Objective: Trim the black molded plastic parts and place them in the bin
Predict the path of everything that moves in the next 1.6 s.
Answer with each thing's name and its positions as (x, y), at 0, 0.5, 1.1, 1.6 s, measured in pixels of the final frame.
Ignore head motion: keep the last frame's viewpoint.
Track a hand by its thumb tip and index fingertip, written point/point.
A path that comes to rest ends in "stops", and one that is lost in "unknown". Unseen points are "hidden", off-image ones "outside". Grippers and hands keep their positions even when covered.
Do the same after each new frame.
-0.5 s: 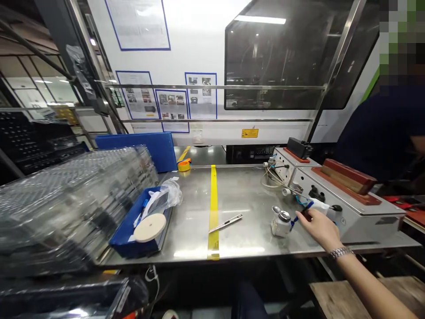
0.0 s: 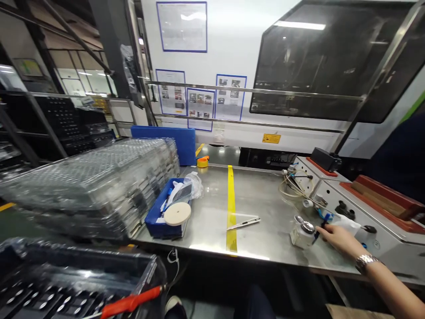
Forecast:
right hand: (317, 227)/(328, 237) (154, 223)/(170, 209) (73, 193)/(94, 195) (72, 193)/(90, 196)

